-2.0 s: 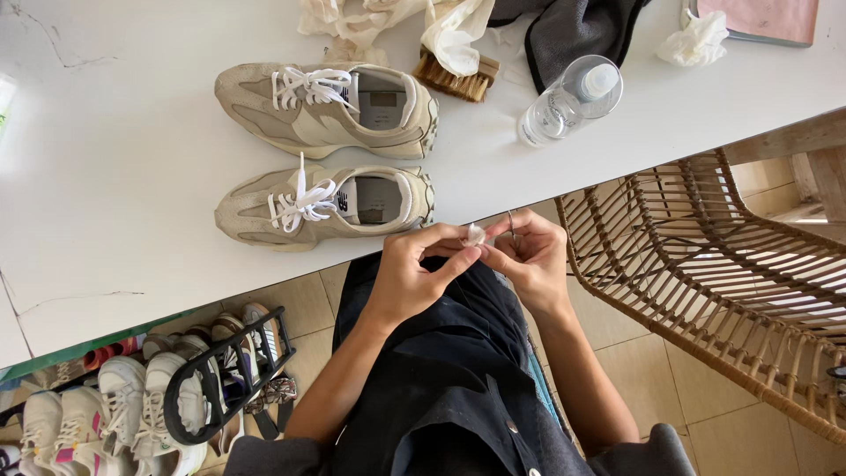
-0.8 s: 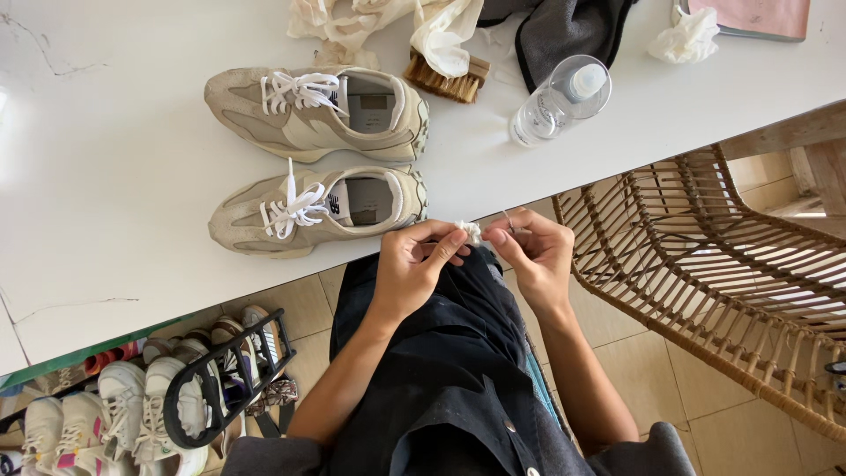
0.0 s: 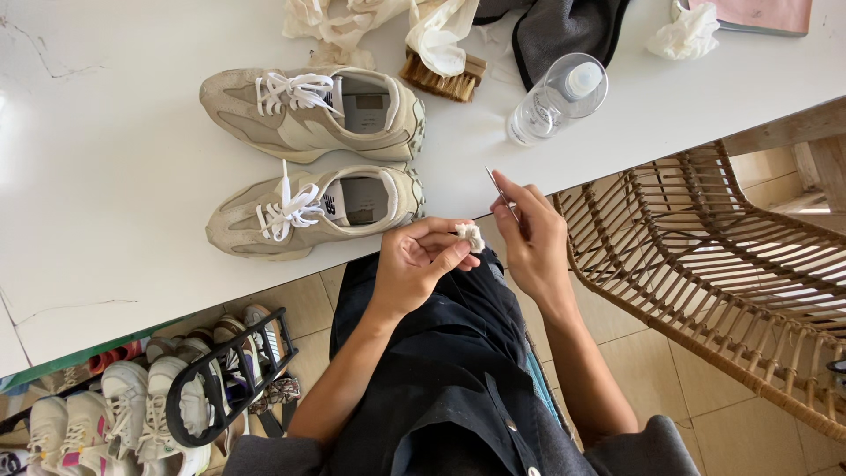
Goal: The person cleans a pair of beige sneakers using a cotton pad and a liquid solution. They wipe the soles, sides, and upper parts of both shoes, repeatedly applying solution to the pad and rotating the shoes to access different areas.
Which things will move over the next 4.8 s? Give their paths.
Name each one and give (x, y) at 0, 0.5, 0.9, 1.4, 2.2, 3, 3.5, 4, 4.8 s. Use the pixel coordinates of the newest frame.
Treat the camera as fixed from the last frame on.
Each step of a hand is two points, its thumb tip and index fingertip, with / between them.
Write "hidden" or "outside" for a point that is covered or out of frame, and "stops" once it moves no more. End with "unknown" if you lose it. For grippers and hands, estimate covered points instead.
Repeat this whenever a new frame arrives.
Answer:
small crumpled cotton wad: (472, 238) (476, 234) (471, 231) (479, 201) (508, 92) stops
thin metal stick: (501, 193) (493, 105) stops
left hand: (472, 248)/(473, 228) (482, 252)/(476, 233) (485, 238)/(470, 217) (457, 232)/(454, 211) (229, 232)/(285, 179) outside outside outside outside
right hand: (502, 209)/(494, 175) (485, 183)/(476, 168) (473, 230)/(477, 224) (476, 208)/(469, 206) (189, 348)/(294, 321) outside outside outside outside

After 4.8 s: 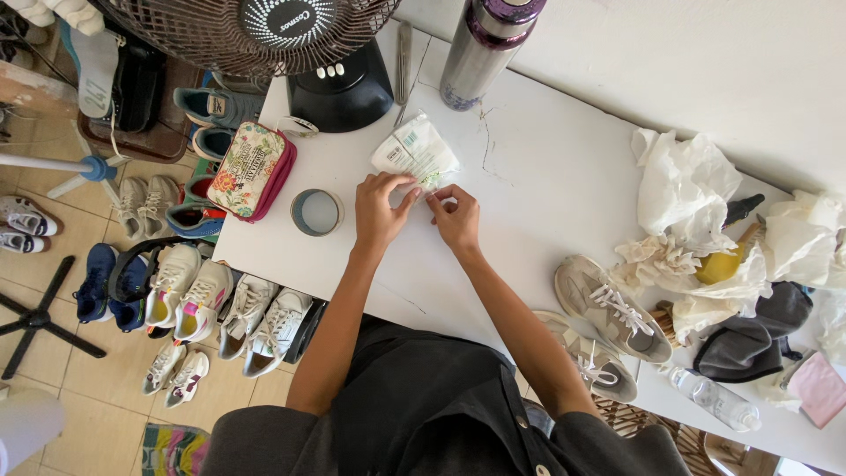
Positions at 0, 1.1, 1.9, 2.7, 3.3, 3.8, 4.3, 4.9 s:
white cotton pad: hidden (491, 224) (627, 312) (759, 429) (799, 420) (767, 400) (763, 406) (738, 409)
white cotton pad: hidden hidden (576, 256) (638, 271) stops
clear plastic bottle: (714, 398) (714, 398) (714, 398) (714, 398) (714, 398) (794, 442) outside outside
left hand: (421, 190)/(414, 180) (495, 229)/(489, 222) (584, 259)/(569, 252) (759, 424)/(753, 416) (812, 425)/(806, 411) (776, 404)/(764, 392) (775, 415)/(757, 401) (757, 403)/(739, 409)
right hand: (428, 197)/(432, 199) (485, 231)/(492, 232) (628, 317)/(626, 317) (777, 433)/(769, 424) (822, 457)/(841, 435) (756, 430)/(803, 413) (770, 438)/(801, 416) (754, 431)/(765, 407)

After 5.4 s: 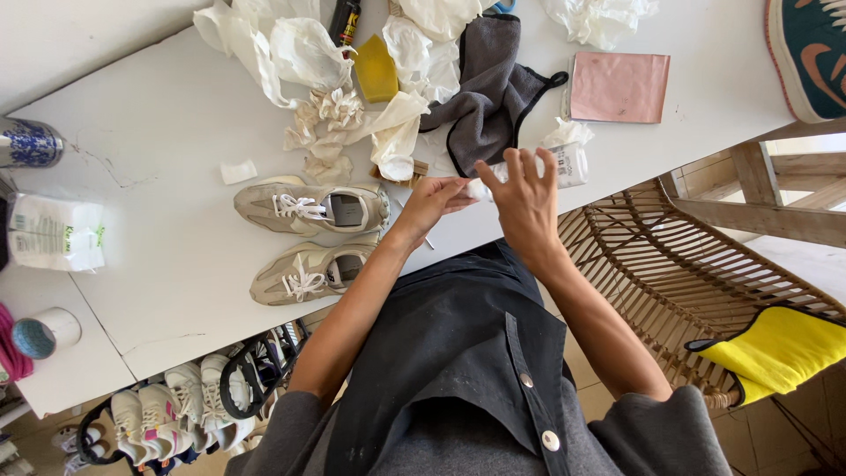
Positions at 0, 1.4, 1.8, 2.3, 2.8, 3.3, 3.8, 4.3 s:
thin metal stick: (428, 242) (428, 242) (428, 242) (428, 242) (428, 242) (422, 222) (415, 199) (430, 182)
white cotton pad: (464, 190) (438, 186) (447, 189) (449, 191) (446, 194) (421, 203) (401, 204) (415, 193)
clear plastic bottle: (533, 175) (492, 194) (506, 192) (502, 188) (491, 176) stops
left hand: (465, 178)/(477, 182) (453, 188)/(444, 178) (455, 188)/(451, 181) (463, 197)/(457, 186) (458, 195)/(455, 180) (432, 204)/(426, 187) (402, 199)/(401, 190) (402, 190)/(393, 181)
right hand: (506, 188)/(485, 165) (467, 203)/(483, 162) (483, 199)/(468, 164) (479, 207)/(466, 166) (467, 189)/(500, 148) (415, 230)/(434, 233) (420, 219)/(424, 210) (416, 199)/(421, 192)

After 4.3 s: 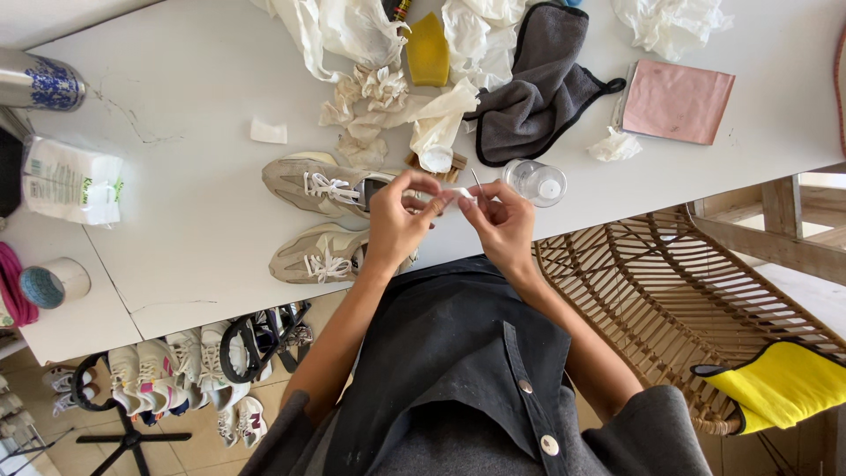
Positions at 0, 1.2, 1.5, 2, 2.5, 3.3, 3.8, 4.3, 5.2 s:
white cotton pad: (461, 194) (439, 214) (429, 235) (435, 242) (420, 256) (301, 325) (294, 335) (327, 331) (363, 287)
beige sneaker: (337, 255) (337, 255) (337, 255) (334, 254) (346, 259) (351, 263) (362, 256) (369, 253) (369, 258)
left hand: (450, 190)/(440, 179) (439, 219)/(437, 210) (435, 252)/(431, 236) (441, 285)/(423, 221) (357, 288)/(322, 251) (311, 325)/(284, 290) (318, 306)/(291, 273) (324, 304)/(297, 277) (329, 310)/(302, 281)
right hand: (461, 200)/(466, 193) (446, 218)/(439, 211) (439, 241)/(424, 235) (433, 238)/(428, 236) (408, 258)/(408, 251) (309, 317)/(297, 328) (310, 335)/(297, 338) (346, 326)/(328, 334) (384, 282)/(364, 288)

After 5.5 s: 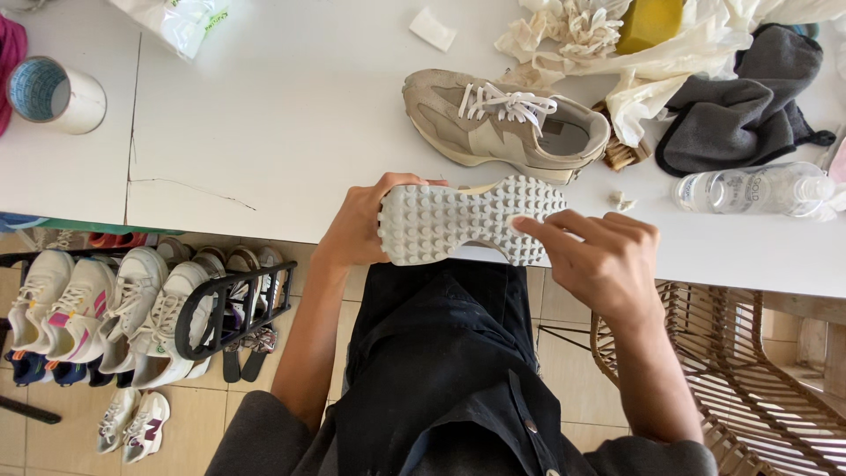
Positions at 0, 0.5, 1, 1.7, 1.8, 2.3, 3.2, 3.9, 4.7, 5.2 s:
white cotton pad: (518, 223) (555, 233) (567, 234) (516, 237) (536, 242) (518, 243) (575, 236) (558, 235) (490, 216) (506, 220)
beige sneaker: (471, 221) (474, 211) (477, 206) (471, 207) (472, 206) (473, 205) (470, 200) (474, 209) (475, 218) (483, 221)
left hand: (431, 247)/(430, 184) (440, 242)/(435, 170) (451, 252)/(439, 162) (445, 252)/(429, 165) (443, 251)/(429, 164) (440, 251)/(425, 164) (436, 245)/(419, 159) (441, 251)/(432, 164) (438, 243)/(445, 172) (437, 248)/(446, 175)
right hand: (550, 221)/(519, 230) (576, 227)/(554, 236) (584, 228)/(566, 237) (539, 233)/(516, 241) (557, 239)/(536, 246) (542, 237)/(518, 247) (590, 237)/(574, 241) (572, 233)/(555, 237) (528, 225)/(486, 218) (532, 215)/(511, 226)

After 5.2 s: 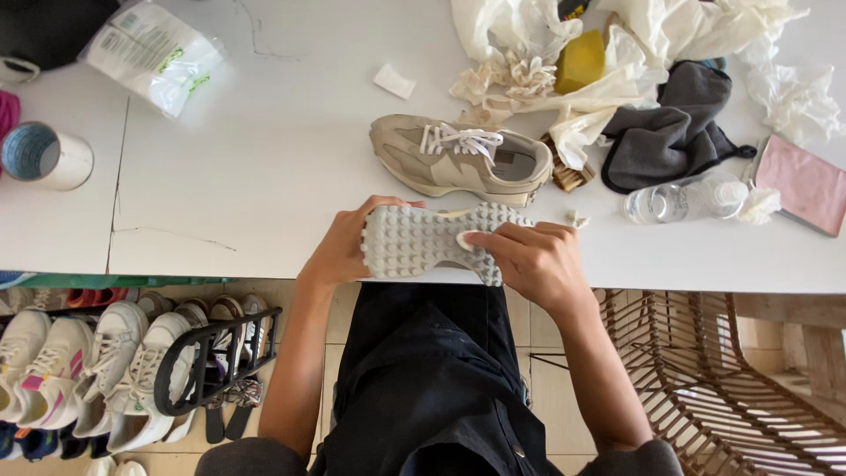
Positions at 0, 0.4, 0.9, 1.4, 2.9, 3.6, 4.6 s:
white cotton pad: (467, 239) (544, 244) (475, 245) (544, 248) (508, 229) (554, 222) (503, 228)
left hand: (406, 271)/(410, 203) (416, 266)/(415, 197) (417, 263)/(411, 200) (419, 265)/(409, 197) (407, 276)/(412, 217) (412, 270)/(415, 207) (415, 274)/(421, 218)
right hand: (489, 233)/(472, 244) (560, 243)/(549, 249) (499, 241)/(480, 250) (560, 247)/(548, 251) (530, 222)/(513, 232) (565, 223)/(554, 225) (526, 228)/(506, 231)

